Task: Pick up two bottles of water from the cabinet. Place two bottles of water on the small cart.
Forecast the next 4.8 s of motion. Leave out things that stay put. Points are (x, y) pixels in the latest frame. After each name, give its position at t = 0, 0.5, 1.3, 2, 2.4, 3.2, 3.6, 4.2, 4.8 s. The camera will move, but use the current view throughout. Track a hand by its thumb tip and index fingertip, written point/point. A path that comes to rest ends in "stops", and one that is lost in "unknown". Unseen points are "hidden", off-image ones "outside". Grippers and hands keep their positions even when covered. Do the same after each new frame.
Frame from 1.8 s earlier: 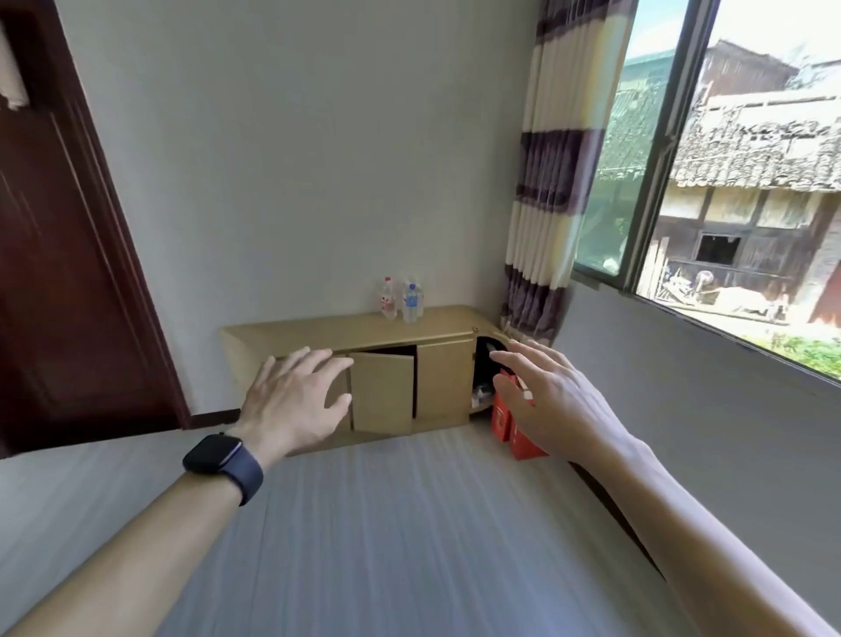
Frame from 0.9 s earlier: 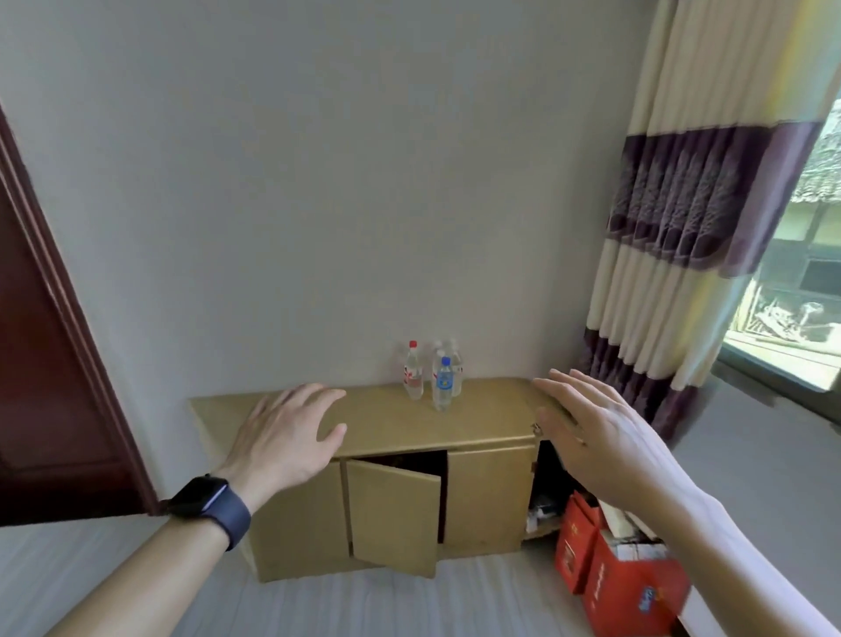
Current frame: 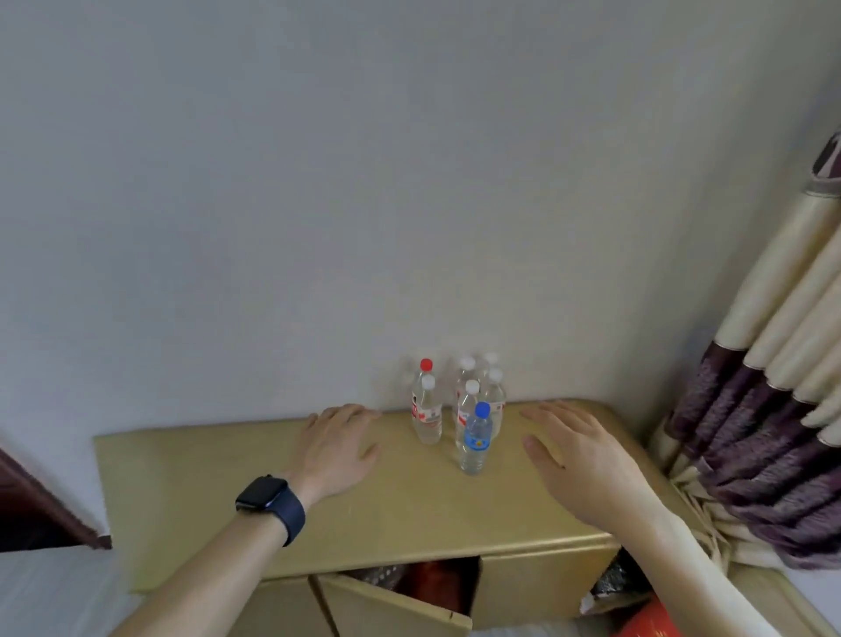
clear water bottle with white cap and red-white label: (428, 411) (428, 411) (419, 418) (411, 424) (364, 451) outside hidden hidden hidden
clear water bottle with white cap and red-white label: (467, 412) (467, 412) (461, 412) (444, 393) (432, 399) hidden hidden hidden hidden
left hand: (379, 439)/(381, 405) (400, 398)/(402, 379) (440, 385)/(435, 384) (404, 396)/(396, 393) (384, 408)/(378, 402) outside unknown
right hand: (529, 434)/(523, 403) (479, 382)/(476, 370) (459, 379)/(471, 377) (449, 359)/(464, 358) (451, 365)/(458, 369) unknown

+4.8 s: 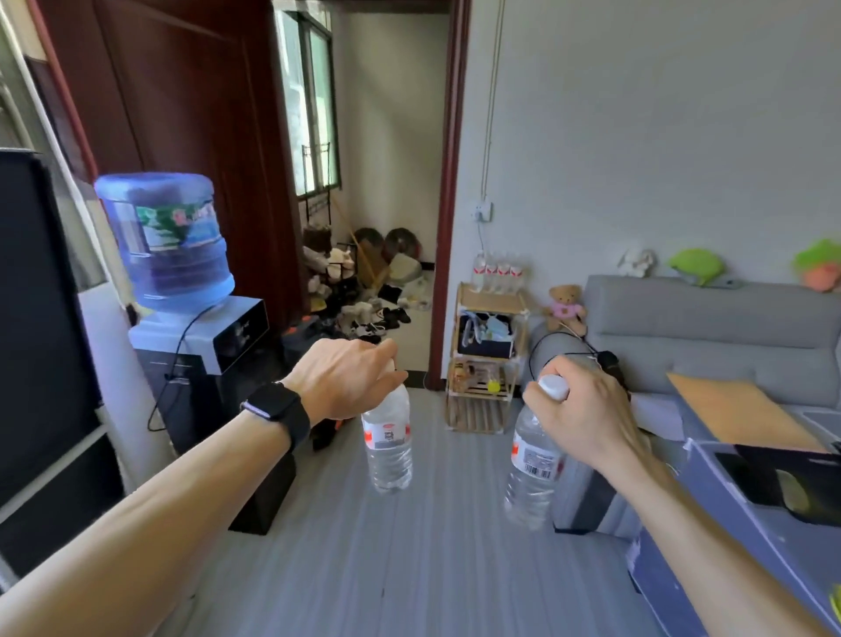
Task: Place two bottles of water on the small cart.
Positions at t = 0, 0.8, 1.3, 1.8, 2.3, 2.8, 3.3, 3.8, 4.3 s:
clear water bottle with white cap and red-white label: (386, 435) (415, 293) (457, 271) (468, 270) (474, 270) stops
clear water bottle with white cap and red-white label: (536, 456) (488, 296) (512, 271) (510, 265) (501, 263) (493, 262) stops
left hand: (405, 367)/(383, 362) (427, 260)/(418, 263) (465, 245)/(458, 247) (477, 247)/(469, 249) (478, 252)/(471, 251) stops
right hand: (532, 385)/(550, 394) (492, 267)/(498, 268) (512, 251)/(518, 251) (510, 248)/(515, 248) (501, 250)/(506, 251) (492, 247)/(497, 252) (492, 253)/(494, 255) stops

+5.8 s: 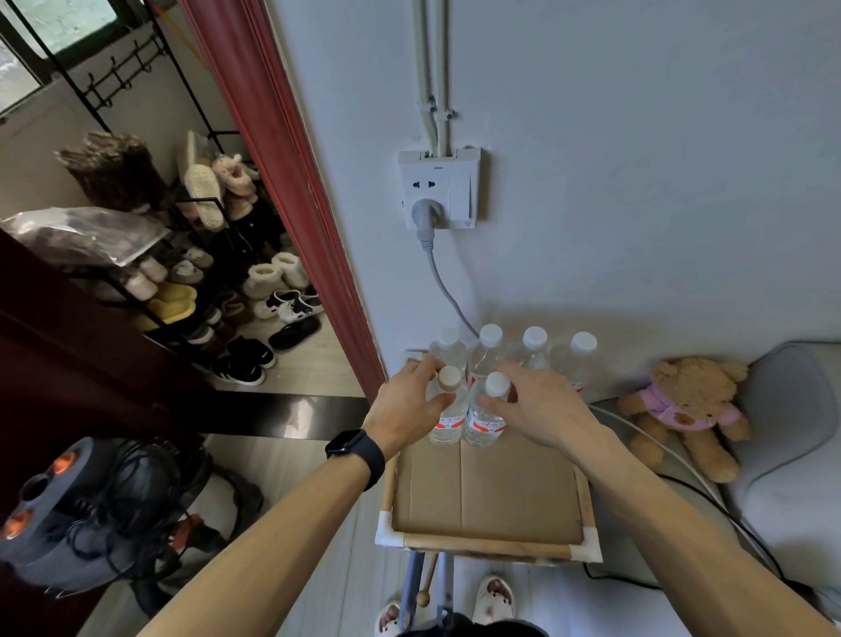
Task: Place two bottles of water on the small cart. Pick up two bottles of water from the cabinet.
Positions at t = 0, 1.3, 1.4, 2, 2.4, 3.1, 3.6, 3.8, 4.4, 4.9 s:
left hand: (453, 392)/(446, 369) (419, 514)/(407, 493) (392, 561)/(383, 542) unknown
right hand: (484, 394)/(502, 391) (471, 522)/(467, 493) (441, 558)/(442, 541) unknown

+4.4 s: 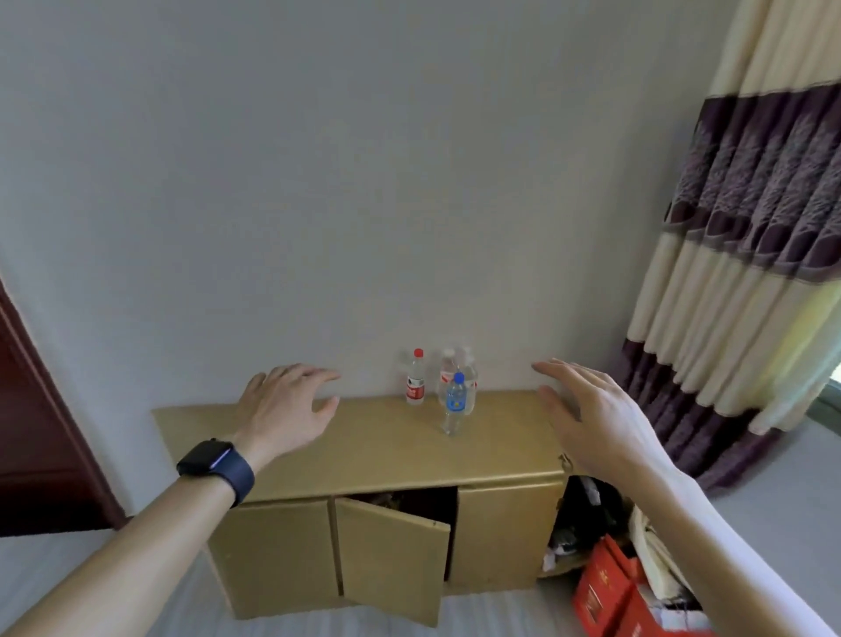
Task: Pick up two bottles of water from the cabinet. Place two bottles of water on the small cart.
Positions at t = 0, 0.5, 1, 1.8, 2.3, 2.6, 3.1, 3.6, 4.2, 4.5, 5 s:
clear water bottle with white cap and red-white label: (447, 374) (447, 374) (447, 374) (444, 379) (416, 406) (421, 410) (412, 418) (482, 425) outside hidden hidden
clear water bottle with white cap and red-white label: (469, 384) (469, 384) (469, 384) (475, 391) (488, 412) (486, 412) (489, 440) (516, 463) outside hidden hidden
left hand: (338, 393)/(339, 370) (398, 353)/(402, 343) (438, 368)/(439, 358) (443, 359)/(438, 359) (419, 382)/(414, 378) (427, 382)/(419, 379) (416, 383)/(406, 384) (492, 397)/(482, 392) outside unknown
right hand: (543, 388)/(533, 362) (505, 343)/(501, 333) (479, 353)/(481, 348) (480, 374)/(485, 376) (484, 384)/(492, 386) (482, 384)/(496, 388) (496, 412)/(506, 413) (522, 446)/(532, 441) outside unknown

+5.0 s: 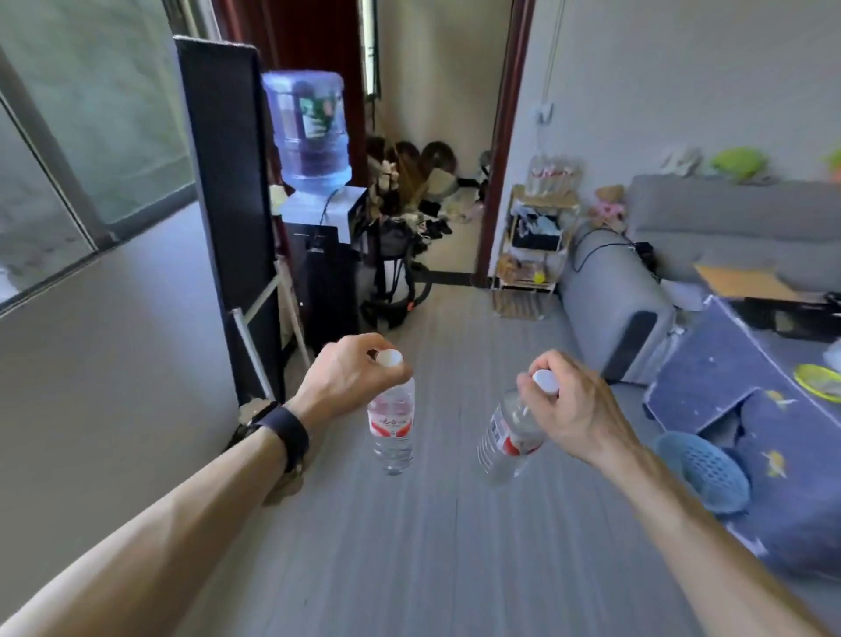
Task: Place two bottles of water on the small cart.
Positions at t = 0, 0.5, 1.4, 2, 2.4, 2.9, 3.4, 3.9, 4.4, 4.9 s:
clear water bottle with white cap and red-white label: (390, 419) (470, 283) (485, 185) (537, 165) (543, 164) (563, 159) stops
clear water bottle with white cap and red-white label: (514, 432) (564, 305) (538, 201) (578, 180) (582, 177) (583, 160) (574, 160) stops
left hand: (408, 365)/(398, 361) (479, 254)/(471, 253) (499, 176)/(495, 174) (539, 159)/(537, 159) (549, 157)/(547, 159) (566, 156)/(561, 156) stops
right hand: (524, 381)/(540, 384) (565, 269)/(579, 273) (542, 182)/(551, 184) (578, 170)/(583, 168) (583, 167)/(589, 167) (583, 153)/(587, 153) (575, 156)/(575, 157) stops

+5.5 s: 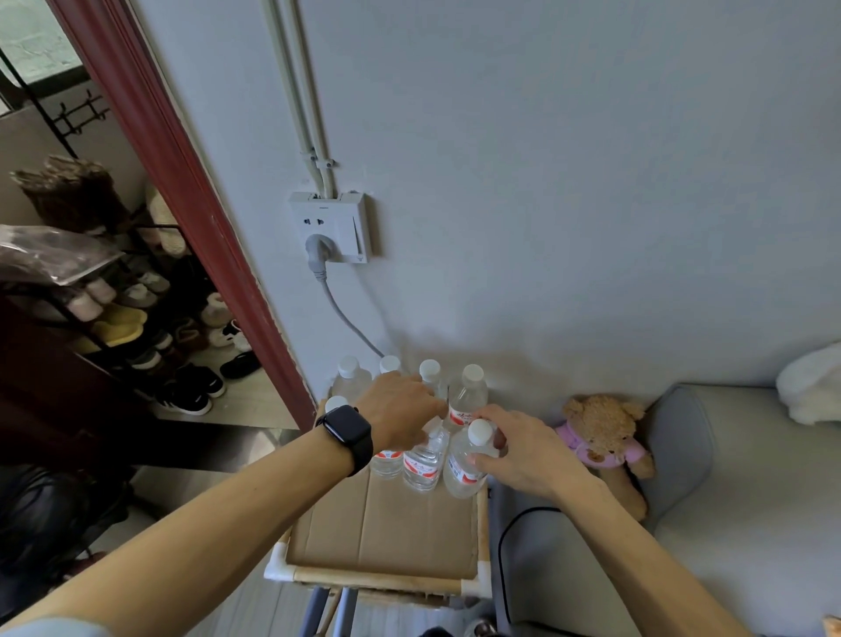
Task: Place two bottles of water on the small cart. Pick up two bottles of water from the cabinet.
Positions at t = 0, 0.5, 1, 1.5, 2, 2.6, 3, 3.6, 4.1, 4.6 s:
clear water bottle with white cap and red-white label: (424, 458) (423, 452) (426, 442) (429, 439) (425, 440) (426, 441) (435, 438) (418, 455) hidden hidden
clear water bottle with white cap and red-white label: (468, 460) (462, 457) (464, 445) (466, 443) (463, 443) (463, 443) (470, 442) (465, 461) hidden hidden
left hand: (433, 423)/(451, 397) (433, 417)/(442, 393) (432, 409)/(440, 388) (434, 410)/(443, 390) (434, 410)/(445, 388) (435, 416)/(442, 388) (433, 412)/(448, 375) outside/(164, 589) unknown
right hand: (468, 453)/(468, 414) (458, 434)/(467, 424) (461, 430)/(469, 421) (463, 425)/(470, 421) (458, 427)/(466, 427) (457, 426)/(463, 412) (462, 437)/(476, 391) (292, 565)/(273, 560) unknown

